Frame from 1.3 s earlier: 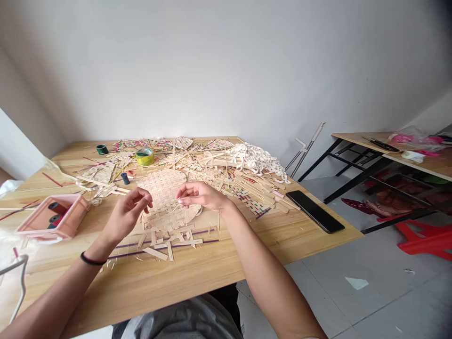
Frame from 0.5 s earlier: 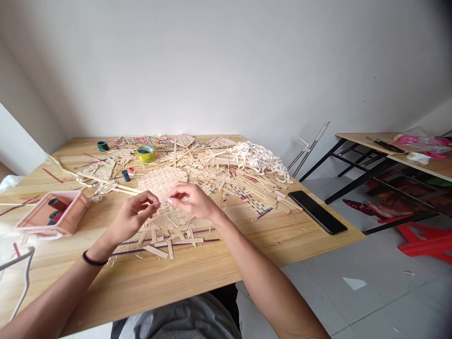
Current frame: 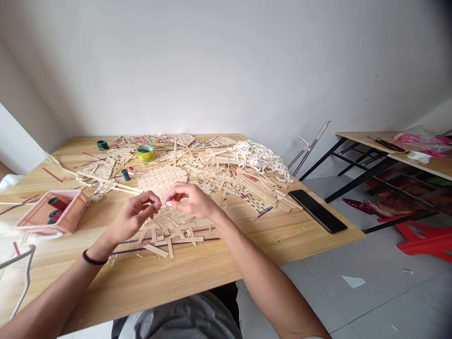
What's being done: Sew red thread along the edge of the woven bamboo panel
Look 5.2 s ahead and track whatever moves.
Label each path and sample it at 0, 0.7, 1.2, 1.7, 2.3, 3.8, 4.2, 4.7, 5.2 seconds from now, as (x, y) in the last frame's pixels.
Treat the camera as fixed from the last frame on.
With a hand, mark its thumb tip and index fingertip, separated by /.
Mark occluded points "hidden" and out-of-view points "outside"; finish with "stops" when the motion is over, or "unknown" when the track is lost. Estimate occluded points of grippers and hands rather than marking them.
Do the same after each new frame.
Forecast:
right hand: (167, 205)/(165, 205) (167, 205)/(166, 206) (167, 206)/(166, 207) (166, 206)/(167, 207) (167, 205)/(168, 206) (226, 159)/(229, 162) (166, 202)/(165, 200) (164, 206)/(167, 205) (165, 205)/(164, 203)

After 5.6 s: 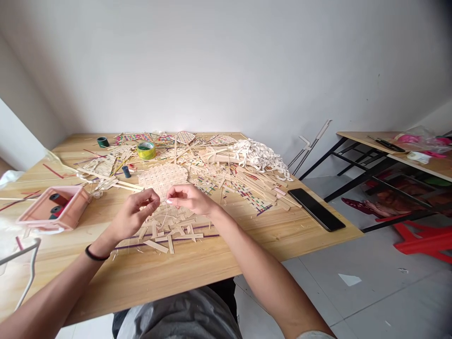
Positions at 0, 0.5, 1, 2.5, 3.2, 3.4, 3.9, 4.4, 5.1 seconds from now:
right hand: (165, 205)/(168, 203) (165, 208)/(167, 206) (168, 201)/(166, 198) (178, 191)/(179, 194) (177, 185)/(182, 189) (179, 181)/(178, 184) (155, 206)/(162, 197) (162, 198)/(166, 197) (171, 195)/(178, 196)

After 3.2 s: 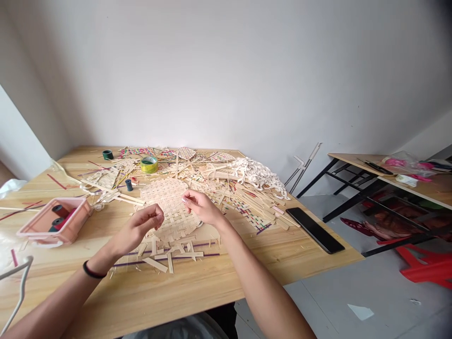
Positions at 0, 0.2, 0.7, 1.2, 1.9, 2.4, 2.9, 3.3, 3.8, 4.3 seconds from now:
left hand: (164, 215)/(158, 227) (165, 218)/(162, 227) (162, 212)/(160, 219) (162, 212)/(160, 218) (160, 210)/(159, 219) (154, 207)/(153, 215) (158, 214)/(155, 221) (158, 217)/(158, 224) (166, 220)/(162, 229) (171, 224)/(166, 232)
right hand: (180, 200)/(184, 204) (182, 196)/(181, 199) (158, 221)/(165, 212) (166, 213)/(169, 212) (175, 211)/(181, 211) (201, 197)/(205, 196) (203, 189)/(205, 188) (207, 179)/(207, 191) (210, 180)/(222, 190) (216, 182)/(228, 188)

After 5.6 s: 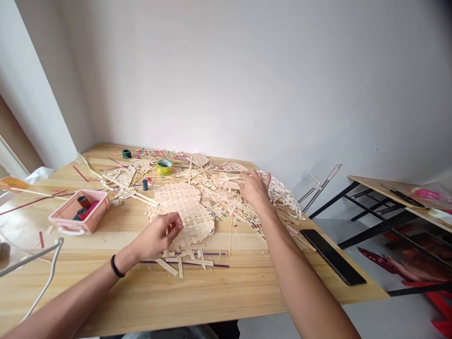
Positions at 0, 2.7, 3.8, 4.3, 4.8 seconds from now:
red thread spool: hidden (131, 183) (146, 205) stops
left hand: (181, 227)/(179, 233) (135, 181)/(134, 178) (145, 204)/(144, 201) (143, 199)/(140, 201) (147, 195)/(146, 197)
right hand: (241, 183)/(236, 181) (198, 202)/(200, 198) (205, 196)/(202, 190) (201, 199)/(199, 200) (187, 211)/(184, 212)

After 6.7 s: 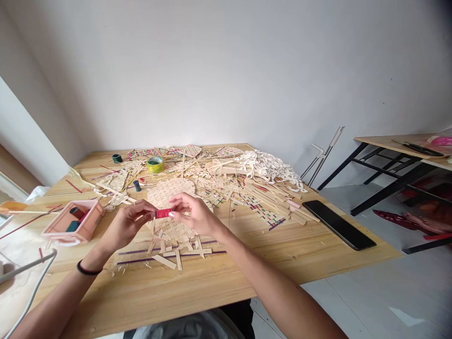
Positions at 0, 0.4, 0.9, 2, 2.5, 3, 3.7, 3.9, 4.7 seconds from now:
red thread spool: (163, 214) (165, 213) (171, 208) (137, 208) (132, 214) stops
left hand: (156, 214)/(157, 217) (161, 220)/(169, 215) (144, 202)/(147, 210) (134, 210)/(132, 208) unknown
right hand: (170, 216)/(169, 205) (172, 214)/(171, 202) (177, 210)/(176, 198) (175, 210)/(173, 204) (176, 210)/(174, 206) (176, 209)/(173, 207) (165, 216)/(165, 213) (159, 221)/(161, 220) (170, 217)/(169, 219)

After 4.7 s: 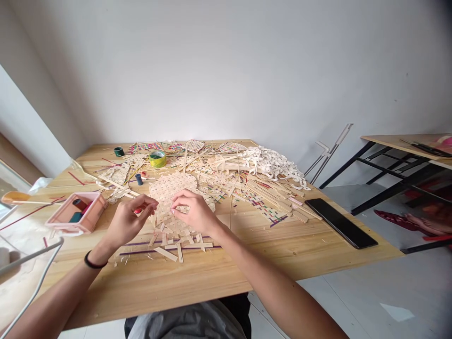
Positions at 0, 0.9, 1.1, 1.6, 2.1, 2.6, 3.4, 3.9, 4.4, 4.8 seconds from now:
sewing needle with thin thread: hidden hidden hidden hidden hidden hidden (168, 215) (166, 214) stops
left hand: (158, 204)/(156, 209) (144, 206)/(145, 206) (150, 203)/(155, 190) (164, 216)/(166, 219) (163, 216)/(162, 220) (163, 219)/(160, 225) (163, 218)/(164, 223) (162, 217)/(160, 223) (157, 208)/(157, 212) (162, 213)/(163, 217)
right hand: (172, 210)/(171, 213) (185, 196)/(183, 199) (175, 210)/(175, 212) (168, 225)/(168, 227) (168, 221)/(168, 223) (167, 225)/(167, 227) (169, 215)/(168, 216) (170, 215)/(167, 215) (166, 212)/(166, 210) (165, 211)/(165, 209)

